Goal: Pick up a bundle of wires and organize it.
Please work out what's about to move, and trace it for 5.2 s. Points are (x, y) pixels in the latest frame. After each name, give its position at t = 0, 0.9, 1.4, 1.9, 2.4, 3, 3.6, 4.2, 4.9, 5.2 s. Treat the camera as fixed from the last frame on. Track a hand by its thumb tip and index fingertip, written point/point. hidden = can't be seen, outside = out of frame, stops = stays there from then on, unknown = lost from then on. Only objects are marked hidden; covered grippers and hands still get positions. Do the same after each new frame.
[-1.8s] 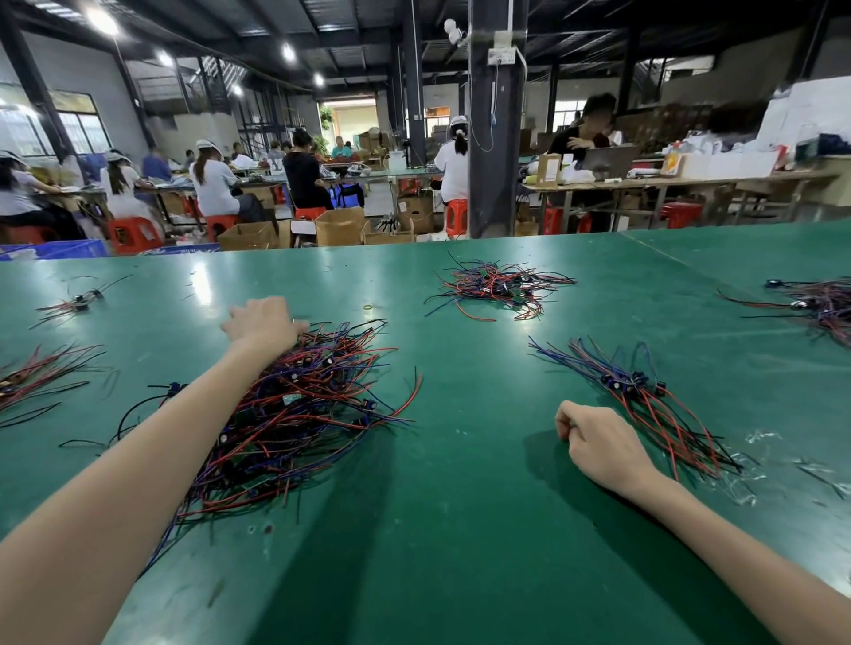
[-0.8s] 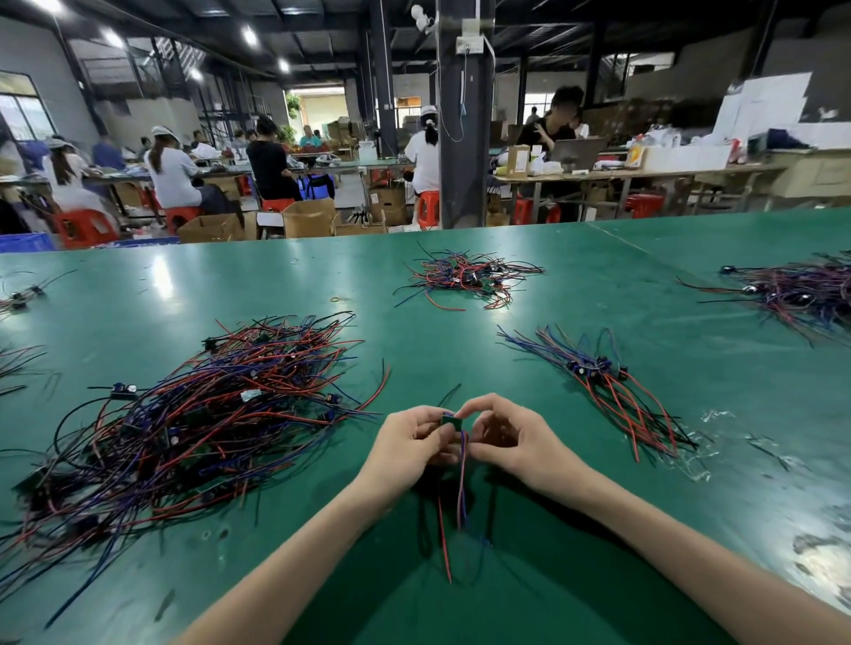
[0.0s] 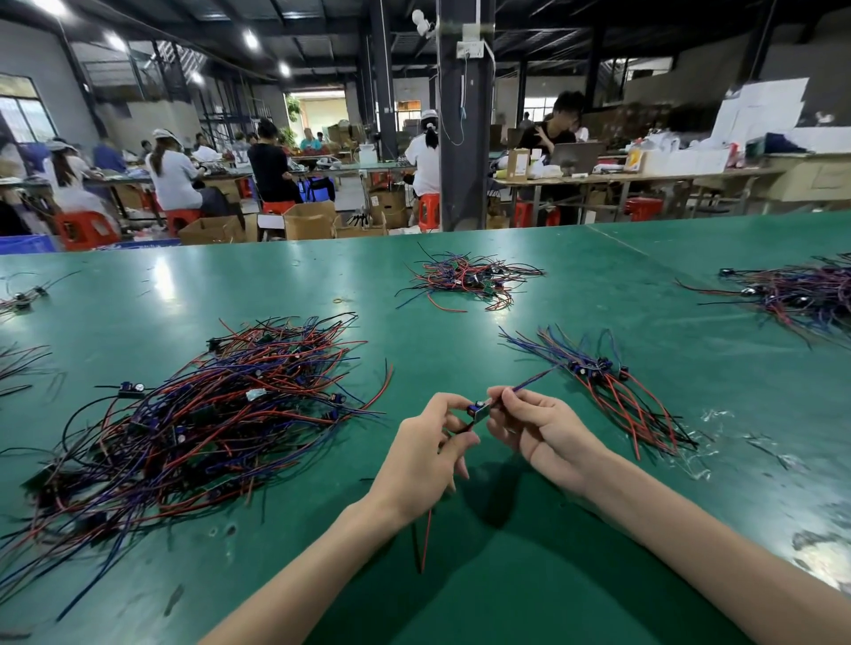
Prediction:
small circuit module with red, blue and black wires: (476, 411) (477, 425) (479, 439) (475, 447) (463, 450) (476, 455) (453, 440) (481, 462) (486, 455) (471, 438)
left hand: (471, 432)/(475, 409) (477, 428)/(479, 430) (478, 437)/(481, 446) (476, 446)/(480, 451) (464, 443)/(469, 450) (472, 453)/(481, 459) (453, 437)/(459, 440) (483, 457)/(491, 459) (486, 461)/(481, 469) (469, 447)/(471, 455)
right hand: (499, 396)/(489, 396) (480, 412)/(480, 418) (486, 402)/(492, 415) (484, 402)/(491, 409) (522, 373)/(533, 387) (525, 370)/(533, 388) (496, 383)/(500, 398) (509, 387)/(528, 397) (504, 380)/(516, 396) (492, 388)/(504, 402)

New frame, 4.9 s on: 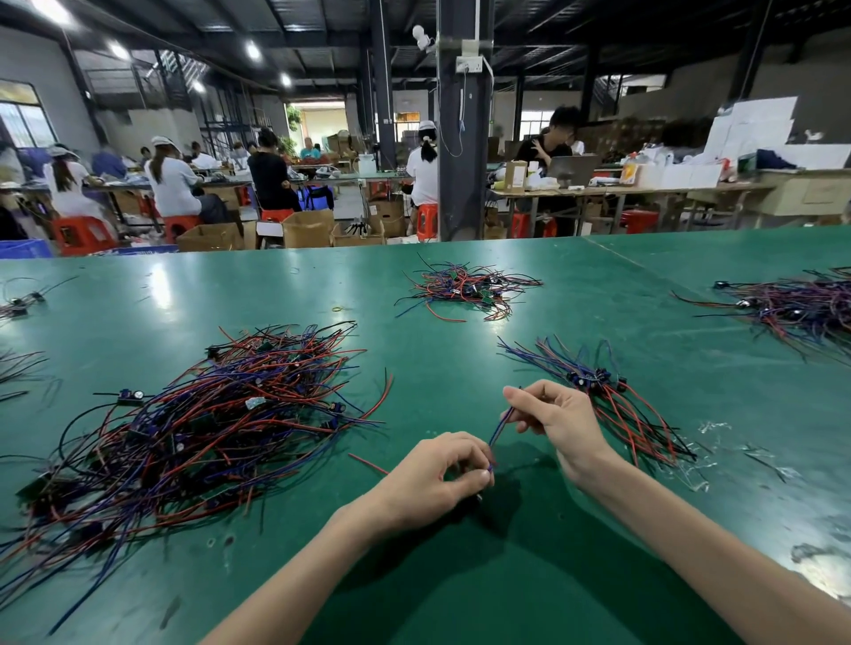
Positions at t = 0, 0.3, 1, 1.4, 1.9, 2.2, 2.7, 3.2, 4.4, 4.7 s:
small circuit module with red, blue and black wires: (487, 465) (472, 449) (466, 472) (464, 472) (475, 491) (476, 491) (472, 452) (458, 412) (455, 415) (450, 417)
left hand: (487, 472)/(482, 480) (470, 457)/(471, 466) (475, 470)/(470, 478) (473, 473)/(470, 482) (485, 479)/(486, 490) (485, 477)/(485, 487) (470, 431)/(474, 438) (447, 398)/(452, 397) (465, 430)/(467, 420) (462, 438)/(458, 418)
right hand: (504, 390)/(517, 407) (493, 398)/(505, 413) (518, 377)/(527, 394) (520, 378)/(535, 394) (519, 381)/(528, 398) (517, 389)/(525, 406) (522, 376)/(505, 396) (454, 438)/(453, 449) (457, 438)/(466, 448) (456, 449)/(456, 453)

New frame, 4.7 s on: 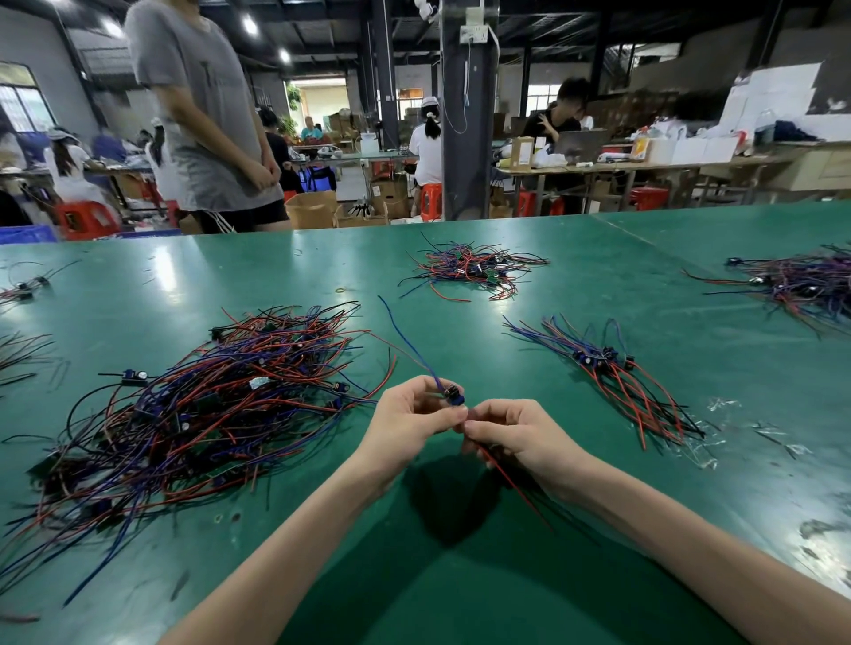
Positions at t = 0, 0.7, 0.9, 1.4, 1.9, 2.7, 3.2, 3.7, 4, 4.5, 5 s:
small circuit module with red, blue and black wires: (453, 395) (449, 390) (439, 385) (426, 374) (410, 362) (383, 355) (387, 368) (386, 370) (387, 363) (382, 365) (434, 384)
left hand: (465, 416)/(462, 396) (460, 409)/(454, 391) (453, 401)/(445, 386) (439, 389)/(429, 374) (424, 375)/(415, 362) (397, 364)/(386, 356) (401, 381)/(395, 368) (401, 380)/(391, 373) (401, 373)/(389, 365) (397, 373)/(385, 367) (448, 396)/(439, 388)
right hand: (459, 427)/(459, 430) (459, 423)/(460, 444) (458, 432)/(458, 443) (457, 439)/(460, 447) (460, 439)/(461, 447) (464, 442)/(458, 448) (472, 437)/(449, 444) (486, 446)/(448, 439) (478, 449)/(468, 451) (471, 451)/(464, 458) (463, 423)/(453, 447)

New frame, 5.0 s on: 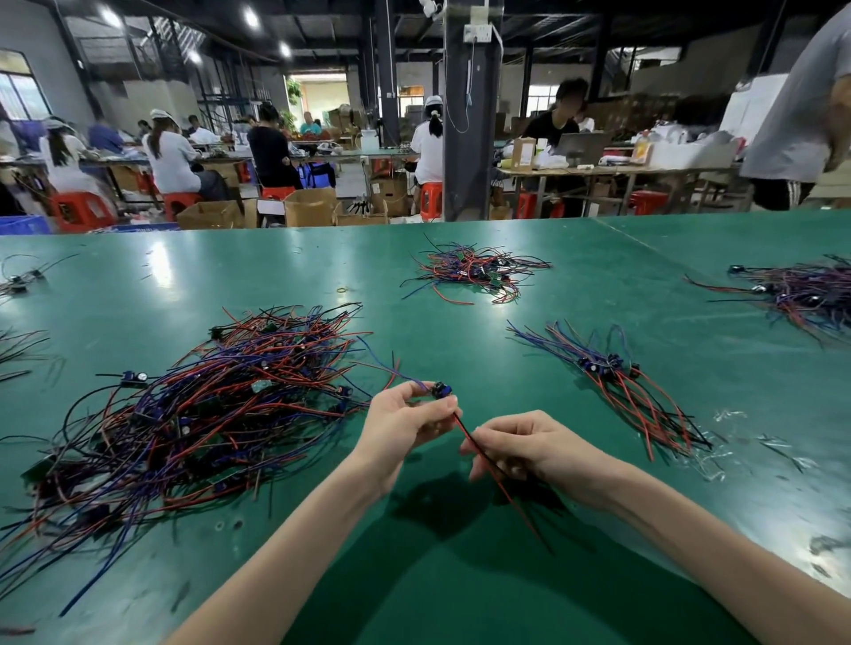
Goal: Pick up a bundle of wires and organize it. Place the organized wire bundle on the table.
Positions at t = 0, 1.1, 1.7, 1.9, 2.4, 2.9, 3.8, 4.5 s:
small circuit module with red, blue and black wires: (441, 391) (627, 376) hidden hidden hidden hidden hidden hidden
small circuit module with red, blue and black wires: hidden hidden hidden hidden (184, 295) (441, 399) (474, 414) (498, 417)
left hand: (455, 403)/(446, 394) (467, 427)/(474, 417) (226, 352)/(219, 345) (232, 354)/(231, 355) (204, 257)/(191, 263) (441, 330)/(436, 328) (482, 418)/(472, 408) (484, 406)/(489, 416)
right hand: (472, 433)/(461, 456) (629, 374)/(641, 376) (563, 418)/(543, 409) (562, 415)/(543, 408) (560, 413)/(541, 408) (559, 412)/(541, 408) (510, 423)/(507, 429) (500, 405)/(505, 406)

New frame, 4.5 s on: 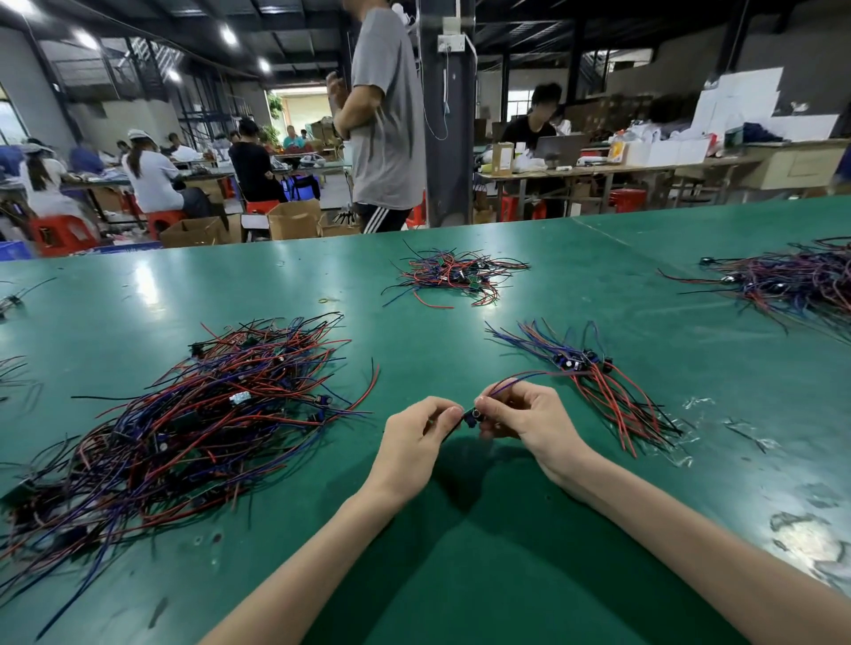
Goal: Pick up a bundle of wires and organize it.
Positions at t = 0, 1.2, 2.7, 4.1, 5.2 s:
small circuit module with red, blue and black wires: (472, 416) (466, 417) (478, 435) (455, 447) (457, 453)
left hand: (457, 406)/(463, 416) (465, 420)/(473, 410) (490, 442)/(477, 448) (468, 441)/(462, 448) (476, 440)/(469, 446)
right hand: (473, 405)/(478, 405) (485, 389)/(500, 392) (500, 383)/(519, 390) (519, 363)/(532, 380) (529, 347)/(531, 364)

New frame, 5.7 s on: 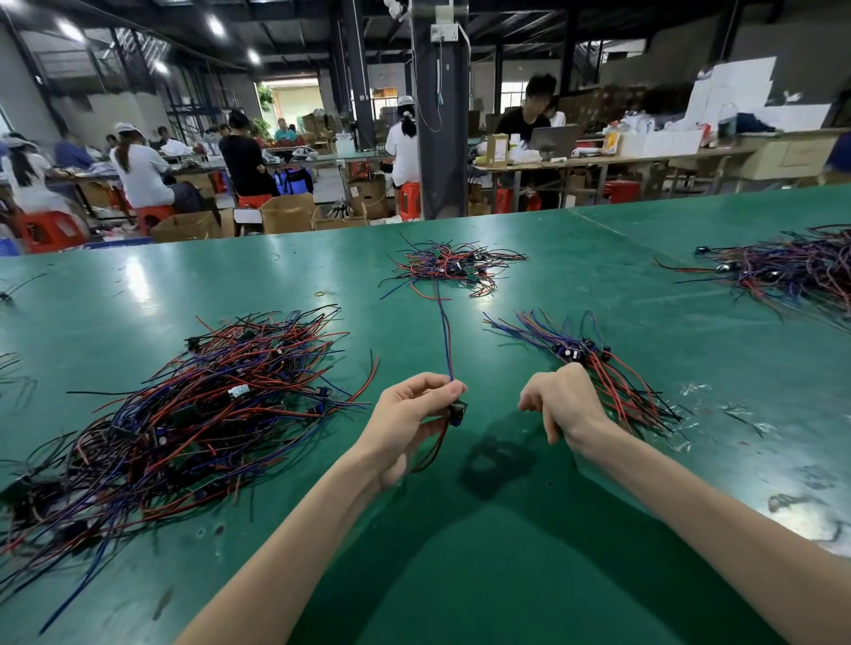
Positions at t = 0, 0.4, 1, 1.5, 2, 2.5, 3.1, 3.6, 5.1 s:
small circuit module with red, blue and black wires: (455, 412) (461, 395) (453, 386) (451, 395) (460, 393) (445, 391) (431, 388) (419, 379) (392, 382)
left hand: (465, 391)/(462, 393) (453, 380)/(447, 384) (441, 373)/(443, 376) (452, 391)/(454, 393) (464, 398)/(466, 390) (458, 410)/(455, 392) (443, 404)/(442, 392) (432, 392)/(430, 381) (403, 396)/(403, 384)
right hand: (528, 405)/(526, 417) (481, 390)/(474, 421) (457, 406)/(454, 417) (461, 420)/(461, 428) (468, 417)/(468, 425) (455, 417)/(459, 426) (456, 426)/(471, 430) (466, 426)/(477, 438) (477, 442)/(442, 445)

